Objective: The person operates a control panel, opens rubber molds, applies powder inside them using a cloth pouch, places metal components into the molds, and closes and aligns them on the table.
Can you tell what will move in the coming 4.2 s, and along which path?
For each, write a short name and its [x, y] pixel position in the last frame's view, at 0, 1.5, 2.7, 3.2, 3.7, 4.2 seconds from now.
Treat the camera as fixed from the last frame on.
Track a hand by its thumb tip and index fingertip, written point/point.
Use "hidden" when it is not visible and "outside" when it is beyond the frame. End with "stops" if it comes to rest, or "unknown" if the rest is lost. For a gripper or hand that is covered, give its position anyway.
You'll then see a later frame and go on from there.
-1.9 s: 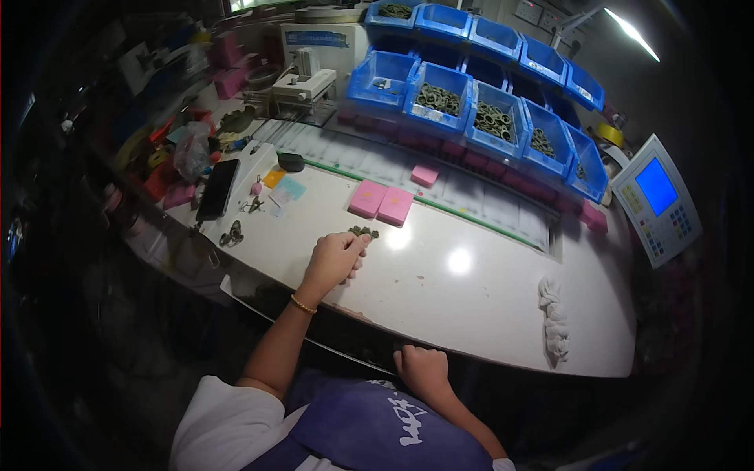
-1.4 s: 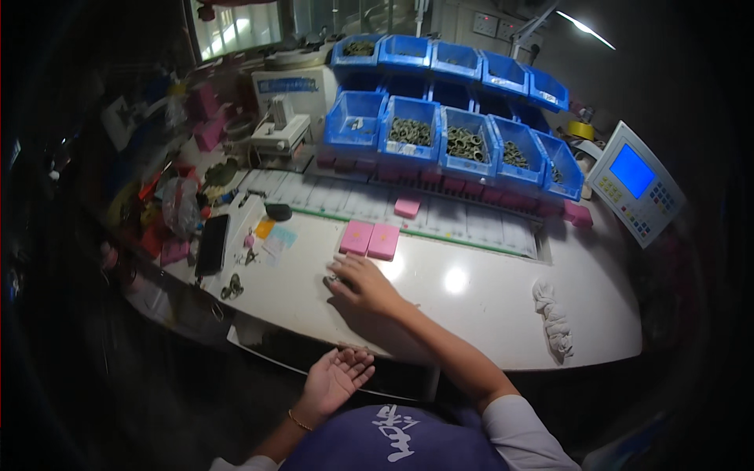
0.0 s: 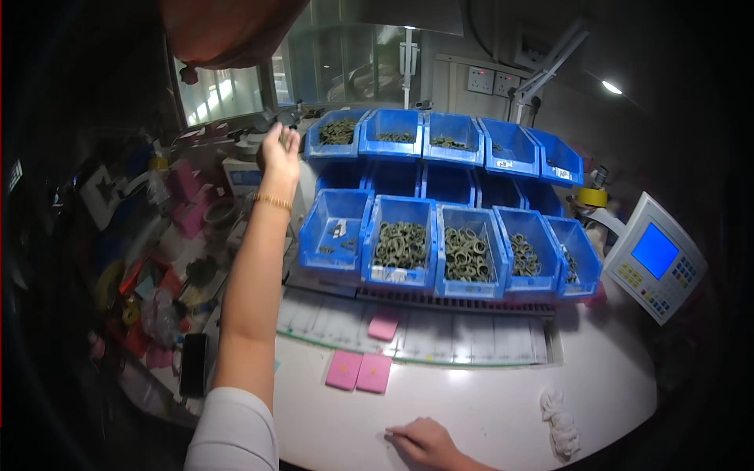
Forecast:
pink rubber mold: [373, 373] [402, 399] [462, 443] [466, 446] stops
left hand: [276, 124]/[280, 124] [405, 405]/[387, 380] [460, 454]/[463, 425] [455, 457]/[469, 424] [452, 456]/[461, 422] [459, 447]/[468, 423]
right hand: [395, 440]/[389, 432] [533, 399]/[541, 383] [460, 443]/[455, 430] [473, 434]/[465, 414] [469, 447]/[481, 412] [469, 448]/[475, 414]

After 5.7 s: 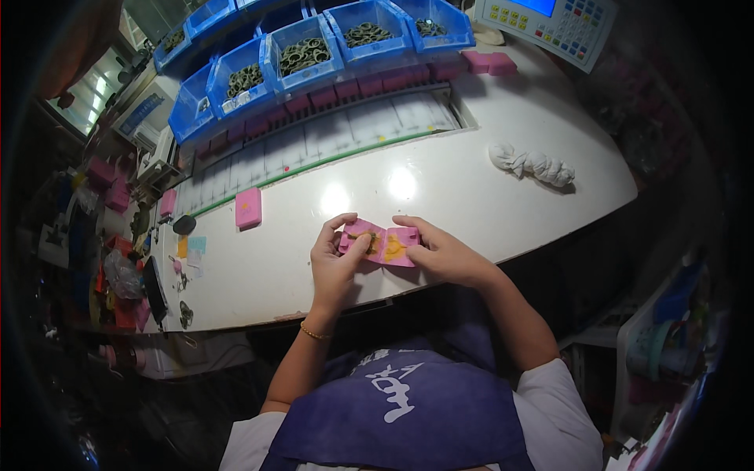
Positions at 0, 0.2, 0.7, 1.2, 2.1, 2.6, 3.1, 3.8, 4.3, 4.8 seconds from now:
pink rubber mold: [382, 244] [384, 244] [391, 234] [399, 233] [371, 219] stops
green forked casting with two pinned studs: [369, 241] [369, 242] [406, 246] [417, 224] [425, 207] [418, 209] [400, 217] [397, 224] [384, 219] [375, 214]
left hand: [366, 235]/[357, 215] [356, 232]/[353, 214] [391, 238]/[383, 206] [382, 226]/[371, 198] [427, 225]/[431, 217] [418, 223]/[427, 224] [404, 229]/[414, 224] [402, 235]/[410, 229] [388, 229]/[393, 228] [374, 226]/[374, 232]
right hand: [409, 252]/[397, 224] [418, 254]/[409, 214] [407, 260]/[406, 237] [429, 232]/[431, 232] [442, 218]/[424, 226] [432, 233]/[418, 246] [416, 243]/[423, 238] [414, 244]/[417, 243] [386, 310]/[387, 302] [368, 318]/[377, 314]

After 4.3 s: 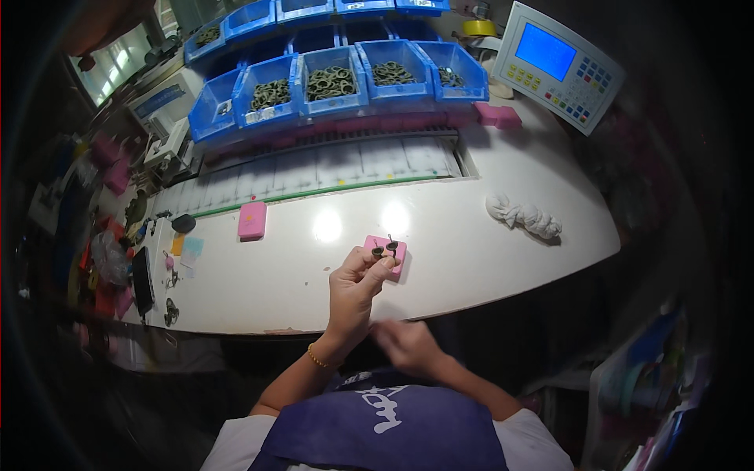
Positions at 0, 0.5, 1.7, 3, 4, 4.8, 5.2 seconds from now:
pink rubber mold: [386, 257] [386, 257] [358, 239] [373, 218] [362, 212] [403, 240] [406, 240]
white cloth powder pouch: [523, 218] [523, 218] [523, 218] [483, 188] [469, 246] stops
left hand: [388, 261]/[391, 261] [374, 257]/[373, 262] [340, 251]/[336, 193] [351, 189]/[380, 199] [331, 187]/[364, 194] [393, 249]/[392, 235] [395, 246]/[396, 236]
right hand: [374, 335]/[375, 328] [352, 342]/[361, 339] [374, 265]/[401, 211] [491, 208]/[486, 175] [431, 250]/[427, 214] [400, 255]/[402, 241] [412, 238]/[413, 229]

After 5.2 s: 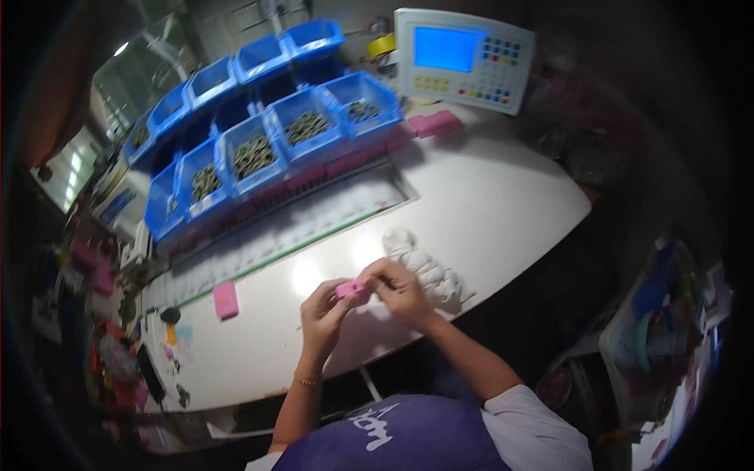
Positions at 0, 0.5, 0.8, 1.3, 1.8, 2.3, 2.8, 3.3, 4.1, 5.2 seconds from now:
pink rubber mold: [352, 290] [320, 281] [319, 302] [308, 307] [224, 264] [224, 249] [202, 264] stops
pink rubber mold: [225, 300] [225, 300] [225, 300] [225, 300] [233, 299] [241, 297] [248, 295] [315, 301] [297, 292] [302, 286]
white cloth powder pouch: [425, 268] [425, 268] [425, 268] [425, 268] [407, 257] [423, 267] stops
left hand: [351, 294]/[349, 283] [325, 290]/[317, 277] [327, 316]/[311, 289] [323, 315]/[297, 300] [233, 262]/[219, 271] [233, 247]/[210, 253] [262, 296]/[240, 289] [331, 315]/[313, 278] [185, 219]/[192, 222] [171, 216]/[171, 209]
right hand: [363, 282]/[362, 273] [368, 269]/[363, 251] [494, 130]/[502, 117] [515, 73]/[532, 71] [412, 284]/[405, 265] [396, 317]/[390, 310] [386, 314]/[379, 303] [338, 292]/[322, 286] [305, 300]/[304, 289] [311, 279]/[308, 270]

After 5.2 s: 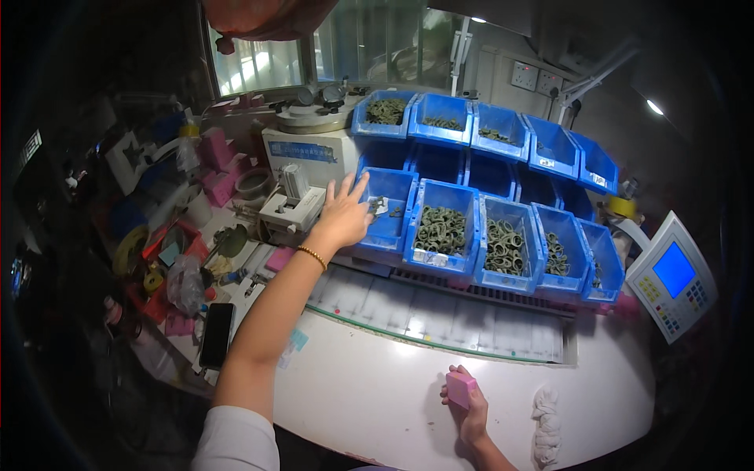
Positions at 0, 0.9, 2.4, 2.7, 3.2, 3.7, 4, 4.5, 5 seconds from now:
pink rubber mold: [461, 389] [458, 389] [458, 390] [458, 390] [461, 389] [460, 393] [463, 378] [463, 412] [467, 410]
left hand: [368, 218]/[369, 210] [356, 212]/[365, 216] [363, 206]/[363, 204] [358, 211]/[364, 204] [365, 233]/[381, 201] [396, 207]/[386, 193] [415, 371]/[427, 332] [461, 424]/[469, 397] [464, 423]/[470, 397]
right hand: [472, 387]/[459, 367] [467, 389]/[453, 370] [470, 389]/[455, 371] [469, 389]/[454, 372] [475, 386]/[459, 370] [471, 389]/[457, 374] [476, 374]/[460, 359] [474, 410]/[464, 392] [475, 411]/[471, 393]

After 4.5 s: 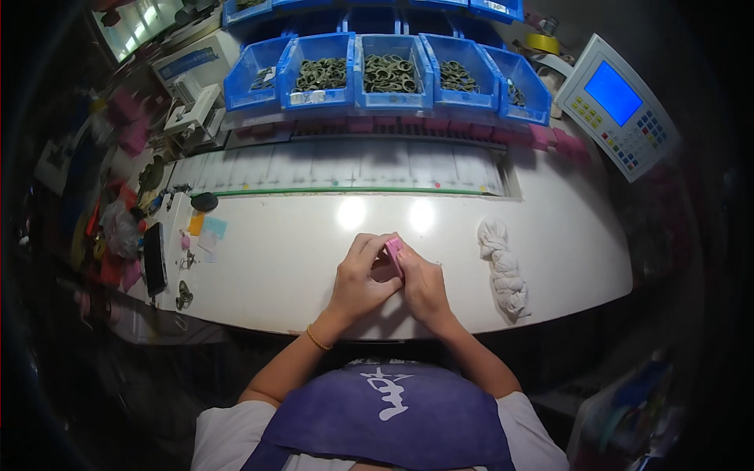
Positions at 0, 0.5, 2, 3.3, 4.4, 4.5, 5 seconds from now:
pink rubber mold: [394, 256] [404, 254] [405, 259] [440, 257] [461, 266] stops
green forked casting with two round cups: hidden hidden [391, 257] [450, 235] [428, 245] [429, 247] [434, 262]
left hand: [400, 273]/[395, 237] [405, 272]/[402, 240] [388, 250]/[388, 228] [415, 256]/[423, 231] [434, 261]/[439, 257] [434, 261]/[440, 259] [441, 275]/[445, 270]
right hand: [405, 251]/[394, 236] [409, 254]/[403, 237] [414, 272]/[406, 236] [464, 253]/[465, 249] [438, 276]/[432, 273] [443, 280]/[436, 271] [448, 283]/[452, 274]

